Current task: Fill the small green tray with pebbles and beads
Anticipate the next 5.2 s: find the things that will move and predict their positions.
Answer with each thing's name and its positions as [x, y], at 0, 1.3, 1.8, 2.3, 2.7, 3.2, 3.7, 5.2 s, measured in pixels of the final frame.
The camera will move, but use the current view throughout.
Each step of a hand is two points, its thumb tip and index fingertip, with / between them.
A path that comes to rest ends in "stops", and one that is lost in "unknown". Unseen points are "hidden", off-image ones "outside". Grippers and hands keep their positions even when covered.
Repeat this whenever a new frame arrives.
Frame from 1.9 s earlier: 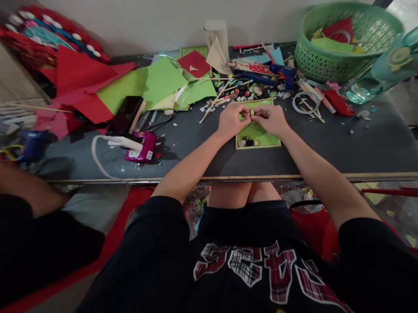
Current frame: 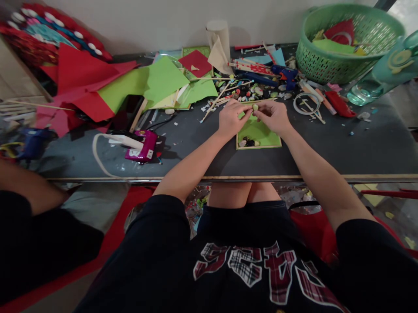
left hand: [253, 109]/[252, 110] [253, 113]/[247, 117] [254, 114]/[247, 116] [255, 114]/[248, 116] [248, 112]/[243, 120] [249, 110]/[243, 122] [250, 107]/[250, 107] [260, 123]/[262, 122]
right hand: [252, 113]/[251, 108] [253, 115]/[247, 110] [255, 116]/[248, 110] [259, 114]/[252, 108] [260, 113]/[255, 106] [257, 117]/[252, 111] [254, 108]/[249, 103] [259, 103]/[256, 101]

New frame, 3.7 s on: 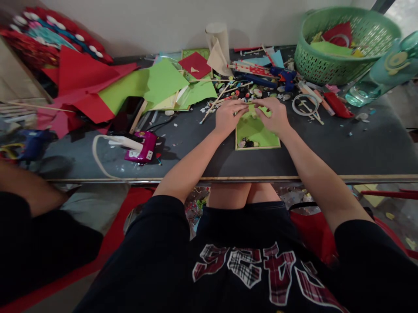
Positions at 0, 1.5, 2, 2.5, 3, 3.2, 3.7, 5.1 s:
white tape roll: [304, 105] [304, 105] [304, 105] [304, 105] [304, 105] [304, 105] [304, 105] [282, 86]
small pale pebble: [251, 108] hidden hidden hidden hidden hidden hidden [255, 117]
left hand: [249, 108]/[250, 108] [259, 124]/[261, 123] [254, 115]/[255, 105] [254, 113]/[258, 101] [253, 114]/[260, 102] [252, 111]/[259, 104] [243, 105]/[244, 101] [235, 102]/[232, 101]
right hand: [253, 109]/[249, 104] [258, 104]/[255, 103] [258, 103]/[257, 110] [249, 107]/[252, 114] [249, 108]/[253, 113] [249, 109]/[253, 113] [250, 112]/[247, 110] [282, 93]/[278, 91]

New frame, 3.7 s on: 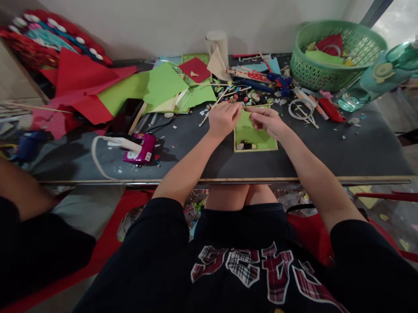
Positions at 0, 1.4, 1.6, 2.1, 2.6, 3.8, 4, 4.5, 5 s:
white tape roll: [300, 110] [278, 92] [263, 94] [257, 103] [258, 103] [254, 110] [255, 111] [272, 100] [290, 101]
left hand: [241, 108]/[242, 105] [233, 106]/[230, 105] [233, 105]/[229, 86] [251, 115]/[254, 108] [249, 113]/[250, 102] [253, 116]/[253, 113] [255, 118]/[252, 118] [255, 123]/[255, 122] [250, 111]/[253, 116]
right hand: [248, 116]/[245, 114] [278, 98]/[274, 96] [259, 105]/[260, 97] [249, 116]/[252, 115] [251, 116]/[252, 113] [255, 116]/[251, 117] [255, 119]/[255, 119] [274, 99]/[274, 105] [254, 109]/[255, 110]

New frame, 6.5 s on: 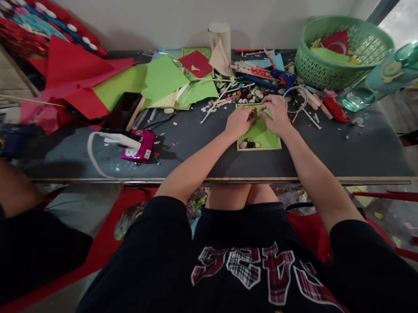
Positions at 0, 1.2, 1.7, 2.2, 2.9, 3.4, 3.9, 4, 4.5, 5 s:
left hand: [252, 119]/[256, 112] [254, 120]/[257, 110] [252, 118]/[252, 111] [254, 114]/[253, 112] [257, 116]/[257, 114] [259, 120]/[256, 116] [259, 117]/[254, 118] [258, 117]/[254, 117] [255, 114]/[253, 121] [256, 115]/[256, 116]
right hand: [257, 110]/[259, 113] [254, 114]/[255, 112] [255, 117]/[260, 121] [254, 114]/[257, 117] [259, 116]/[260, 121] [258, 116]/[258, 120] stops

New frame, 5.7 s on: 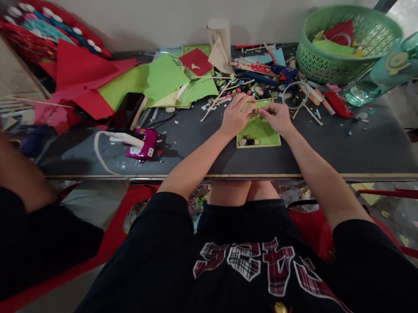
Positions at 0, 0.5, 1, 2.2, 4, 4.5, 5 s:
white tape roll: [295, 96] [295, 96] [295, 96] [295, 96] hidden [271, 96] [261, 108]
small pale pebble: [257, 111] [255, 110] [252, 122] hidden hidden hidden hidden
left hand: [258, 112]/[256, 113] [253, 109]/[247, 113] [190, 191]/[172, 185] [242, 105]/[251, 105] [240, 116]/[250, 115] [241, 120]/[257, 112] [256, 108]/[259, 99]
right hand: [257, 110]/[258, 117] [257, 109]/[258, 116] [254, 122]/[254, 123] [266, 147]/[264, 147] unknown

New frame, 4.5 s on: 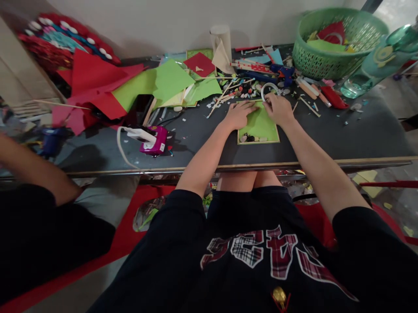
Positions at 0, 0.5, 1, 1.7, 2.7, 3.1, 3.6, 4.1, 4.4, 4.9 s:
white tape roll: [270, 93] [262, 104] [263, 95] [262, 101] [262, 100] [261, 98] [261, 100] [285, 93] [298, 85] [298, 97]
left hand: [243, 116]/[258, 109] [257, 104]/[259, 96] [257, 106]/[261, 99] [260, 109]/[257, 108] [256, 105]/[257, 108] [255, 104]/[257, 107] [256, 104]/[258, 106] [248, 99]/[249, 96] [251, 99]/[251, 97] [255, 105]/[256, 101]
right hand: [262, 103]/[262, 101] [256, 107]/[254, 108] [261, 101]/[259, 110] [259, 110]/[262, 114] unknown

